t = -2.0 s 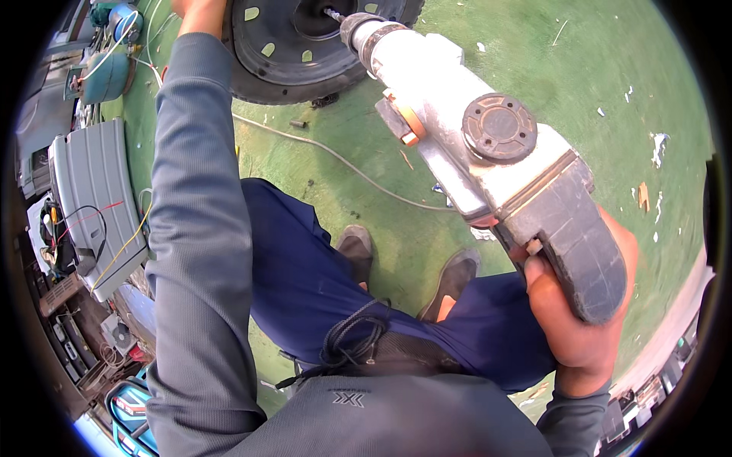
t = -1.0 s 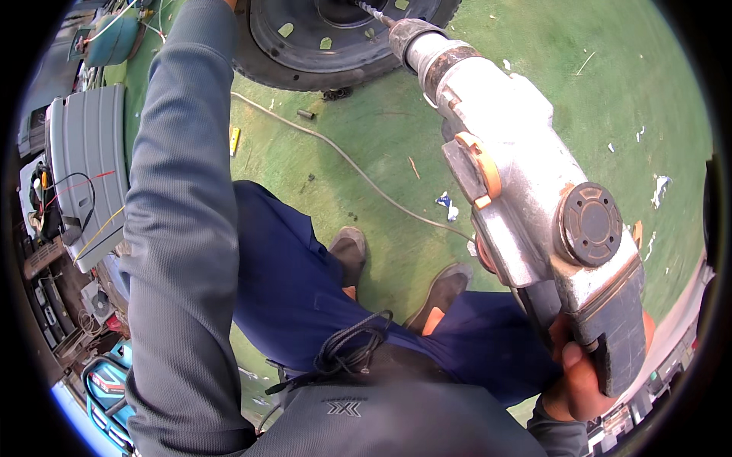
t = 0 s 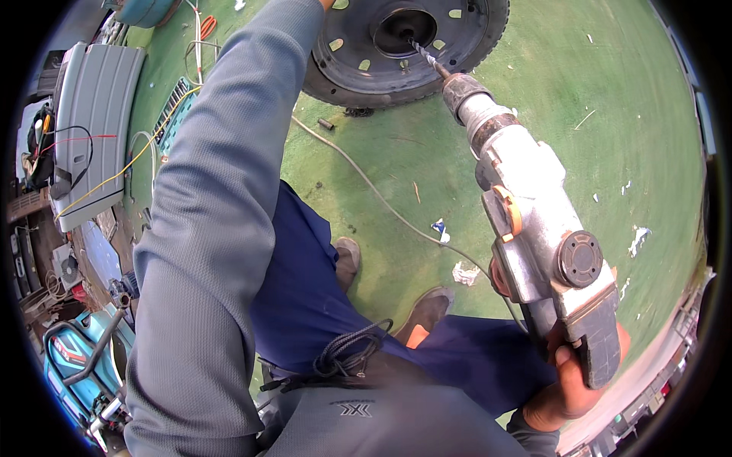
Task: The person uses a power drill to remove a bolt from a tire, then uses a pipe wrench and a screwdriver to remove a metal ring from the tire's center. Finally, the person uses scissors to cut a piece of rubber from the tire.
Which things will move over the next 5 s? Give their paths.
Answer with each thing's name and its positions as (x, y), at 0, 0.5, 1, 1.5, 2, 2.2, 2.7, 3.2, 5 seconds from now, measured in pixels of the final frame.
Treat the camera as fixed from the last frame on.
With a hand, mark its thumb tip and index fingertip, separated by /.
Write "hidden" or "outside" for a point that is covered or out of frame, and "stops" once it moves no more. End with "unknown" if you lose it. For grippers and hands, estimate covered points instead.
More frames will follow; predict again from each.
silver and orange corded power drill: (538, 223) (528, 240) (563, 233) (562, 210) (544, 214) stops
wheel with black tire and gray rim: (403, 30) (399, 30) (401, 37) (387, 37) (392, 35) (403, 36) (398, 43) (390, 43) hidden
left hand: outside outside outside outside outside outside outside outside (343, 41)/(326, 33)
right hand: (557, 341)/(572, 300) (559, 303)/(564, 286) (587, 258)/(584, 230) (596, 235)/(593, 212) (567, 243)/(560, 249) (566, 252)/(559, 261) (495, 178)/(505, 165) (481, 195)/(494, 178) (485, 209)/(495, 194)

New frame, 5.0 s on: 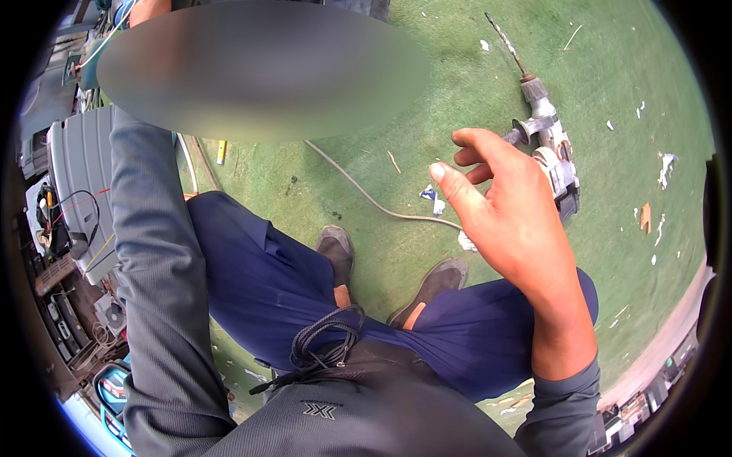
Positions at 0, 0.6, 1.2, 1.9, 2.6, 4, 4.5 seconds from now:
wheel with black tire and gray rim: hidden (292, 10) outside (421, 115) (425, 111) (441, 115) (440, 115)
left hand: (255, 35)/(243, 33) outside outside (413, 300)/(457, 256) (391, 299)/(395, 279) (365, 304)/(396, 288) (373, 315)/(407, 293)
right hand: (444, 174)/(464, 150) (439, 172)/(456, 144) (476, 91)/(473, 94) (573, 108)/(536, 105) (573, 107)/(543, 102) (584, 136)/(558, 122) (587, 142)/(564, 117)

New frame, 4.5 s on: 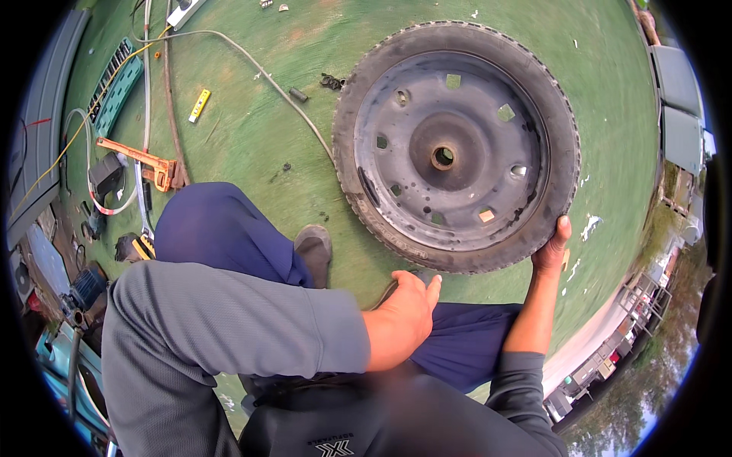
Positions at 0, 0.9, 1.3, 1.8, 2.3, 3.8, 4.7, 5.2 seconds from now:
wheel with black tire and gray rim: (451, 151) (455, 152) (492, 157) (476, 145) (446, 119) (465, 147) stops
left hand: (380, 325)/(407, 304) (372, 325)/(403, 305) (369, 311)/(398, 272) (377, 298)/(404, 260) (369, 264)/(381, 233) (391, 151)/(343, 100) (399, 189)/(371, 160) outside
right hand: (565, 216)/(545, 188) (567, 205)/(542, 181) (555, 141)/(542, 115) (532, 148)/(528, 137) (495, 153)/(526, 148) (516, 162)/(537, 172) (524, 236)/(544, 225) (554, 403)/(553, 396)

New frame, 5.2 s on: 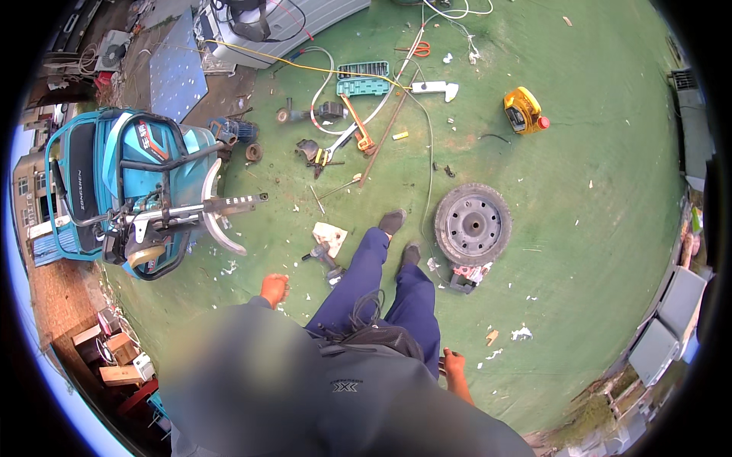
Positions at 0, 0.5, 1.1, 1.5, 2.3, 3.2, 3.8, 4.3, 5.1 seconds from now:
yellow and black screwdriver: hidden hidden hidden hidden hidden hidden outside outside (316, 129)
left hand: (290, 274)/(289, 276) (328, 329)/(329, 328) (326, 333)/(327, 330) (313, 331)/(317, 329) (281, 222)/(285, 226) outside outside outside (314, 117)/(319, 117)
right hand: (446, 344)/(446, 349) (492, 304)/(492, 302) (500, 320)/(501, 319) (483, 291)/(487, 291) (484, 198)/(484, 200) (478, 91)/(480, 100) (481, 70)/(482, 78) (433, 17)/(433, 25) (348, 163)/(347, 168)

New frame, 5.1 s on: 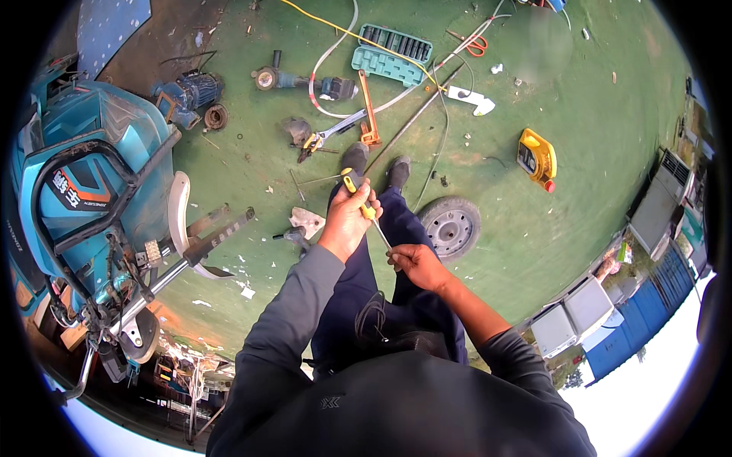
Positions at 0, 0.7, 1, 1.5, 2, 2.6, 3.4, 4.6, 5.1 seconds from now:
yellow and black screwdriver: (366, 209) (360, 200) (365, 202) (384, 209) (432, 240) (470, 245) (459, 244) stops
orange pipe wrench: (368, 111) (388, 109) (418, 174) (428, 259) (402, 283) (434, 291) (438, 296) (449, 272) (448, 273)
left hand: (364, 186)/(367, 182) (371, 201)/(367, 196) (372, 202)/(370, 198) (391, 209)/(388, 204) (433, 246)/(431, 240) (465, 250)/(471, 245) (455, 244)/(460, 245) stops
right hand: (397, 255)/(392, 254) (388, 109)/(388, 105) (422, 188)/(427, 194) (427, 258)/(417, 259) (407, 278)/(401, 280) (432, 290)/(428, 289) (436, 298)/(436, 296) (441, 273)/(434, 270) (443, 274)/(435, 271)

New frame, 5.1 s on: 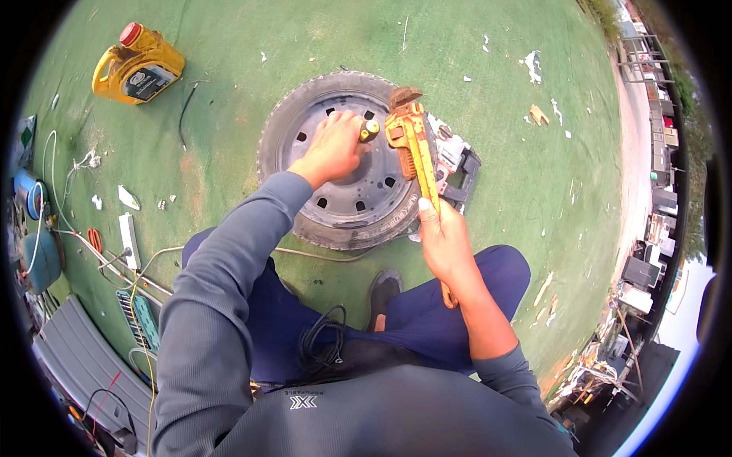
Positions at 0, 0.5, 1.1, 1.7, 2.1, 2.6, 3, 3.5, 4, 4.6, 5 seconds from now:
wheel with black tire and gray rim: (349, 159) (349, 159) (349, 159) (349, 159) (349, 159) (349, 159) (349, 159) (349, 159) (349, 159) (349, 159) (318, 154)
yellow and black screwdriver: (367, 133) (367, 134) (349, 146) (271, 221) (309, 129) (341, 125) (344, 120) (349, 139) (329, 213) (354, 241) (284, 165)
orange pipe wrench: (426, 181) (438, 143) (482, 170) (486, 174) (484, 176) (503, 174) (492, 160) (460, 147) (462, 143) (442, 137) (442, 119)
left hand: (366, 150)/(365, 134) (358, 155)/(357, 139) (350, 159)/(346, 143) (280, 211)/(283, 213) (326, 141)/(312, 122) (347, 134)/(342, 119) (348, 131)/(341, 115) (351, 150)/(343, 134) (332, 224)/(330, 218) (350, 251)/(350, 239) (321, 178)/(297, 153)
right hand: (430, 198)/(426, 214) (459, 175)/(444, 206) (497, 161)/(473, 183) (501, 157)/(478, 178) (499, 159)/(473, 182) (516, 154)/(492, 173) (505, 139)/(481, 160) (469, 146)/(448, 174) (452, 138)/(441, 150) (435, 125)/(424, 132) (440, 106)/(422, 111)

